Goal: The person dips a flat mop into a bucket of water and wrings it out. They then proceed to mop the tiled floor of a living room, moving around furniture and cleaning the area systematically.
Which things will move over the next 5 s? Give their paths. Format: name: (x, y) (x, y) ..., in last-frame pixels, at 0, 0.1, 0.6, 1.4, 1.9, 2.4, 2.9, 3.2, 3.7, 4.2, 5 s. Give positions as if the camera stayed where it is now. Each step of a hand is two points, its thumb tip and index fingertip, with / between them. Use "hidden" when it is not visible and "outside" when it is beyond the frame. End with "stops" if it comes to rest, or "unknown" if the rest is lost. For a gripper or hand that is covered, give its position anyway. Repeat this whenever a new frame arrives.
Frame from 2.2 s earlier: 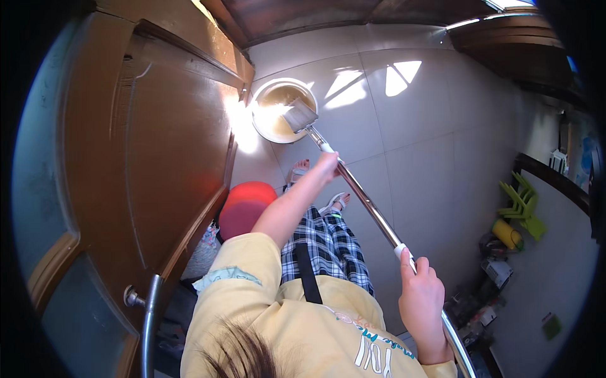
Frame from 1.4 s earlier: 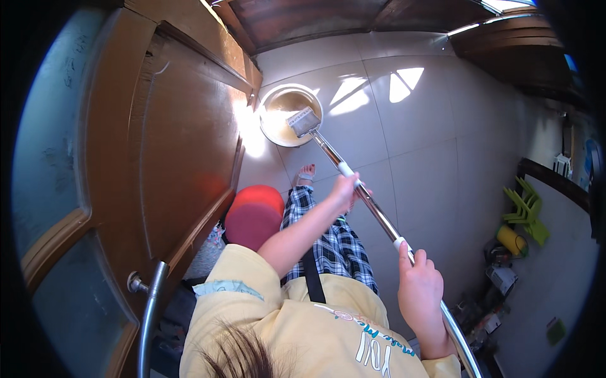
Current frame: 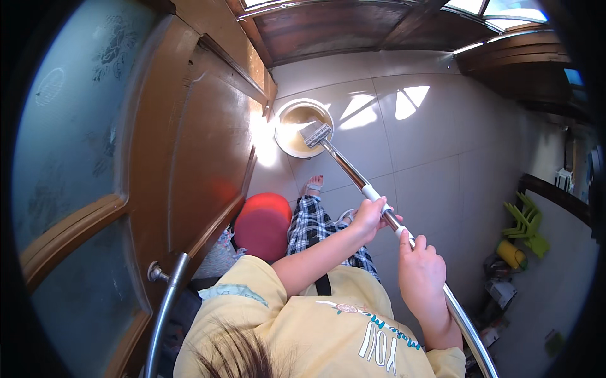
left hand: (383, 196)/(387, 204) (385, 195)/(388, 203) (335, 148)/(338, 153) (341, 157)/(345, 164) (374, 193)/(378, 201) (343, 158)/(347, 164) (361, 174)/(364, 182) (344, 161)/(353, 167) (347, 162)/(351, 170) (360, 175)/(366, 179) (348, 163)/(355, 169)
right hand: (412, 253)/(410, 235) (415, 253)/(412, 236) (422, 267)/(418, 240) (412, 268)/(410, 247) (411, 267)/(409, 246) (411, 265)/(410, 244) (413, 264)/(412, 244) (414, 262)/(412, 242) (412, 265)/(412, 244) (422, 262)/(418, 239) (425, 268)/(420, 242)

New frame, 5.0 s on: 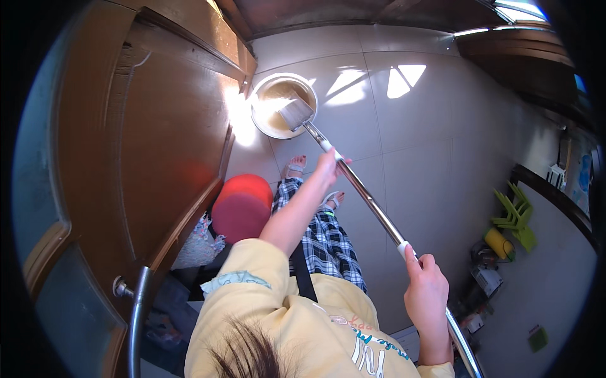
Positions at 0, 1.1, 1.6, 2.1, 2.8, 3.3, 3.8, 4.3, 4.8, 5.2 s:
flat mop with steel handle: (371, 204) (369, 206) (369, 205) (368, 210) (367, 206) (366, 207) (371, 201) (361, 209) (361, 208) (355, 205)
left hand: (332, 147)/(340, 154) (335, 150)/(341, 158) (346, 167)/(356, 173) (331, 151)/(337, 158) (338, 162)/(346, 170) (327, 149)/(337, 155) (380, 200)/(381, 204) (361, 201)/(372, 210) (353, 184)/(358, 191) (311, 140)/(315, 147)
right hand: (417, 279)/(413, 250) (413, 283)/(410, 253) (412, 280)/(411, 253) (410, 283)/(408, 256) (410, 280)/(408, 255) (409, 282)/(406, 255) (410, 274)/(410, 250) (398, 276)/(397, 253) (400, 271)/(397, 252) (396, 282)/(396, 259)

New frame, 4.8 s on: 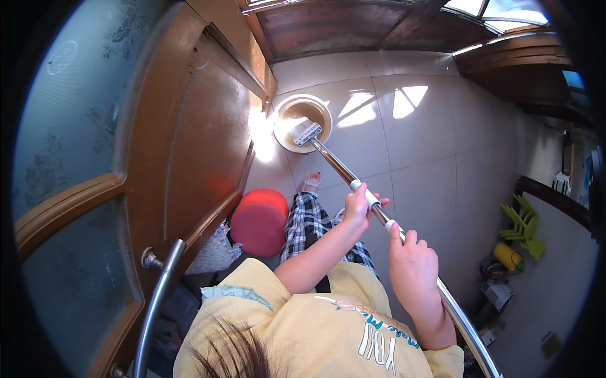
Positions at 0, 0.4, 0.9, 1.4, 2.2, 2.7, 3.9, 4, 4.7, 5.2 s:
left hand: (362, 183)/(366, 190) (326, 152)/(330, 159) (343, 161)/(348, 167) (343, 161)/(348, 169) (360, 176)/(366, 185) (353, 167)/(359, 176) (338, 147)/(343, 155) (349, 154)/(356, 163) (344, 154)/(348, 162) (371, 179)/(378, 188)
right hand: (403, 246)/(400, 229) (401, 259)/(399, 238) (415, 266)/(411, 240) (410, 263)/(410, 241) (413, 261)/(409, 236) (414, 256)/(410, 234) (418, 254)/(415, 230) stops

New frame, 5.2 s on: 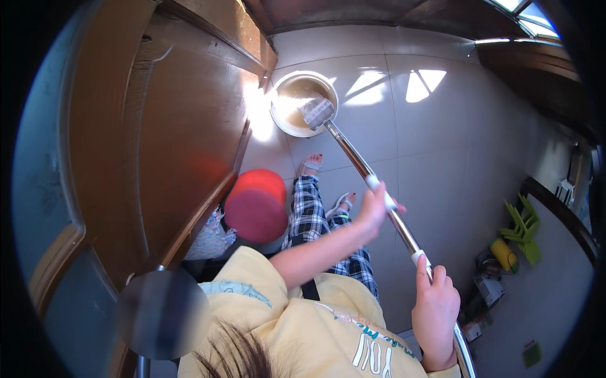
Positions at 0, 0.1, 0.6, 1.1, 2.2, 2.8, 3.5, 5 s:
flat mop with steel handle: (390, 211) (391, 210) (387, 208) (396, 226) (438, 297) (434, 314) (438, 263) (421, 328)
left hand: (380, 182)/(387, 193) (391, 196)/(396, 206) (340, 132)/(343, 140) (392, 201)/(393, 209) (380, 160)/(386, 167) (403, 225)/(407, 223) (421, 231)/(418, 224) (370, 204)/(389, 206)
right hand: (428, 287)/(429, 260) (427, 286)/(427, 259) (433, 294)/(427, 262) (444, 307)/(439, 283) outside (446, 377)/(449, 374) outside outside

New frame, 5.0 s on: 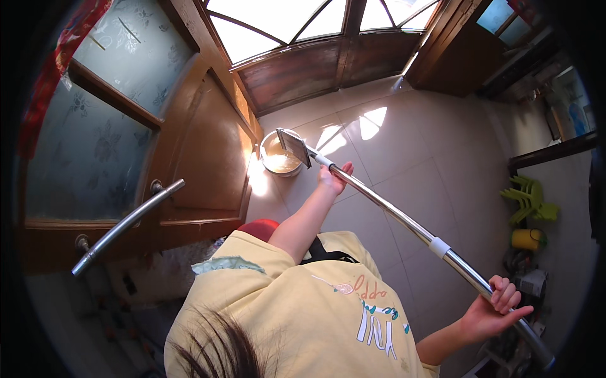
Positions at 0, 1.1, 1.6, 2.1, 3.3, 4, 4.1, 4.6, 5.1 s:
flat mop with steel handle: (390, 208) (366, 199) (374, 211) (372, 206) (385, 204) (386, 206) (386, 207) (384, 211) (389, 218)
left hand: (322, 166)/(338, 166) (353, 183)/(358, 190) (317, 164)/(325, 169) (314, 162)/(324, 167) (331, 167)/(328, 168) (332, 168)/(327, 169) (332, 169)/(327, 169) (334, 175)/(330, 176) (337, 180)/(334, 181)
right hand: (530, 302)/(504, 312) (500, 288)/(478, 299) (542, 355)/(523, 354) unknown

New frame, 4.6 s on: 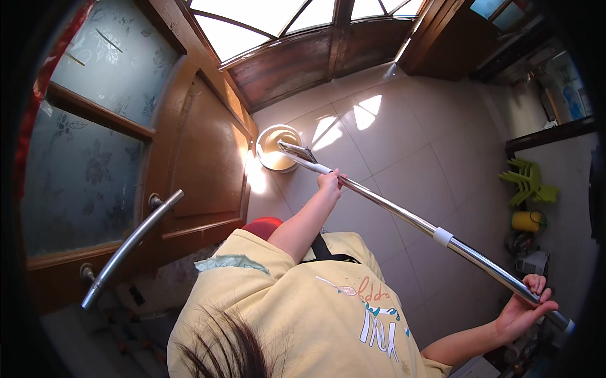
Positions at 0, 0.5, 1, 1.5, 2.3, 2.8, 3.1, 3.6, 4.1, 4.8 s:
flat mop with steel handle: (393, 209) (398, 215) (399, 225) (395, 222) (402, 219) (390, 214) (387, 211) (376, 223) (356, 237) (368, 227)
left hand: (337, 170)/(333, 171) (339, 174)/(336, 175) (336, 171)/(332, 171) (326, 165)/(326, 166) (333, 162)/(334, 164) (323, 154)/(327, 156) (317, 156)/(322, 158) (301, 155)/(308, 158) (303, 164)/(311, 171) (317, 169)/(322, 175)
right hand: (555, 305)/(539, 302) (550, 318)/(533, 313) (529, 345)/(517, 333) (521, 348)/(509, 332) (515, 318)/(501, 313) (514, 308)/(498, 305) (514, 309)/(499, 304) (505, 339)/(489, 331) outside (504, 376)/(490, 364)

